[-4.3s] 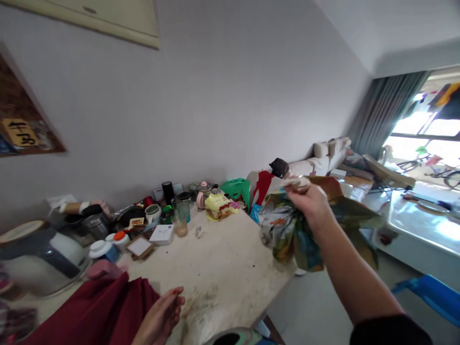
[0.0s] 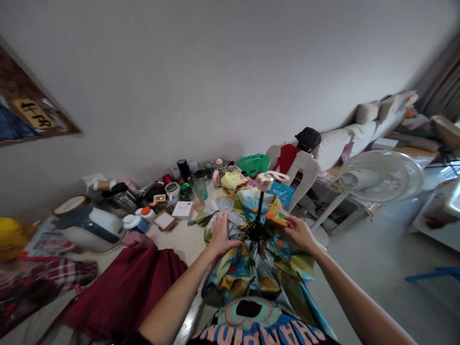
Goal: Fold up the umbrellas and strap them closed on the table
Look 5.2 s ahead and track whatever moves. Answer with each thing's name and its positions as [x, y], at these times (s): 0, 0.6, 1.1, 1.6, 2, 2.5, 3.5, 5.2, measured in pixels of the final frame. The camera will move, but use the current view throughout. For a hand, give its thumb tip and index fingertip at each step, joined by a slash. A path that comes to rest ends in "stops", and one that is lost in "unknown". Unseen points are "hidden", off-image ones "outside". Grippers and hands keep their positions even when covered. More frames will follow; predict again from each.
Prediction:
floral folding umbrella: [257, 241] [251, 244] [253, 246] [259, 249] [261, 254] [262, 250] [257, 247] [261, 246]
left hand: [239, 241]/[224, 209] [255, 236]/[243, 210] [259, 232]/[259, 232] [265, 231]/[255, 215] [264, 242]/[256, 208] [257, 229]/[243, 196] [251, 207]/[253, 211] [244, 199]/[248, 201]
right hand: [285, 228]/[283, 221] [259, 233]/[253, 216] [269, 214]/[266, 202] [264, 227]/[254, 221] [257, 227]/[256, 219] [261, 226]/[262, 217] [283, 257]/[271, 239] [257, 220]/[251, 214]

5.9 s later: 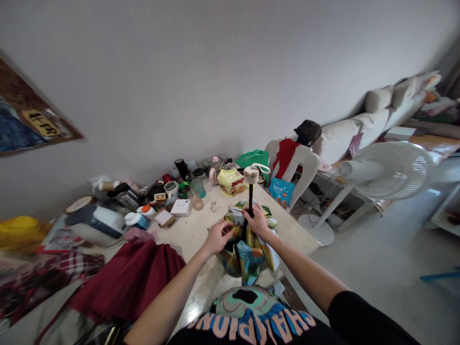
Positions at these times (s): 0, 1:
left hand: [236, 232]/[234, 227] [245, 221]/[232, 201]
right hand: [244, 211]/[244, 213] [233, 223]/[233, 217]

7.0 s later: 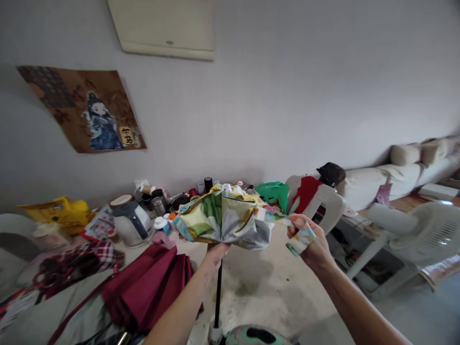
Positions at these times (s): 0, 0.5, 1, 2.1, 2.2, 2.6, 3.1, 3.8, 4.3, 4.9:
floral folding umbrella: [224, 218] [231, 213] [233, 213] [233, 203] [231, 202] [243, 197] [237, 200] [231, 196] [232, 196] [239, 196]
right hand: [292, 218]/[291, 218] [270, 233]/[274, 230] [275, 227]/[275, 240] [282, 229]/[279, 230] [280, 230]/[278, 230] [255, 214]/[261, 209] [249, 215]/[247, 212] [259, 212]/[258, 207] [262, 204]/[261, 204] [249, 215]/[249, 216]

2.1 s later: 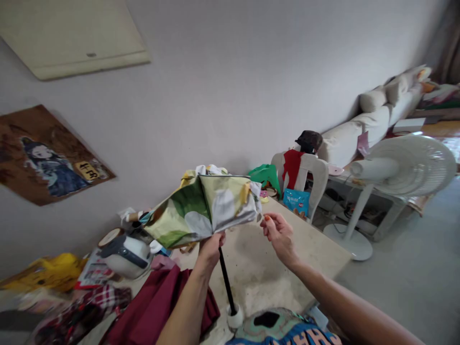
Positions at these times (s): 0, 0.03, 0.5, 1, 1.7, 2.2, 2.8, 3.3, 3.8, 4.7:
floral folding umbrella: [210, 207] [208, 207] [218, 198] [212, 203] [206, 202] [206, 201] [215, 198] [214, 203] [224, 209] [219, 207]
left hand: [226, 228]/[216, 236] [225, 226]/[217, 233] [229, 217]/[225, 217] [225, 218]/[220, 219] [221, 214]/[217, 217] [209, 209]/[221, 212] [224, 212]/[226, 210] [221, 217]/[225, 227] [226, 223]/[235, 225] [229, 220]/[232, 221]
right hand: [262, 217]/[262, 219] [261, 219]/[261, 219] [233, 212]/[238, 204] [226, 216]/[224, 212] [238, 207]/[235, 203] [237, 200]/[236, 199] [230, 213]/[231, 214] [244, 196]/[234, 178] [234, 192]/[243, 198] [241, 218]/[243, 216]

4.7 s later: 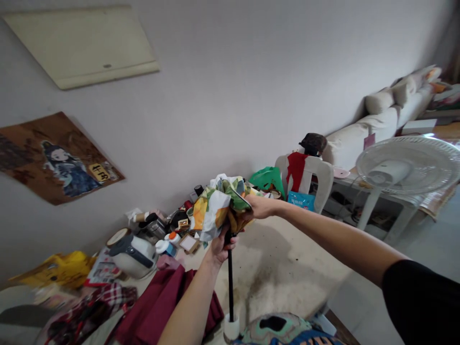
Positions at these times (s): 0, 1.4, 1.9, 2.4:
left hand: [233, 221]/[237, 222] [229, 220]/[230, 220] [227, 220]/[225, 222] [225, 221]/[223, 223]
right hand: [245, 218]/[247, 216] [248, 227]/[240, 218] [250, 217]/[246, 212] [254, 214]/[248, 209]

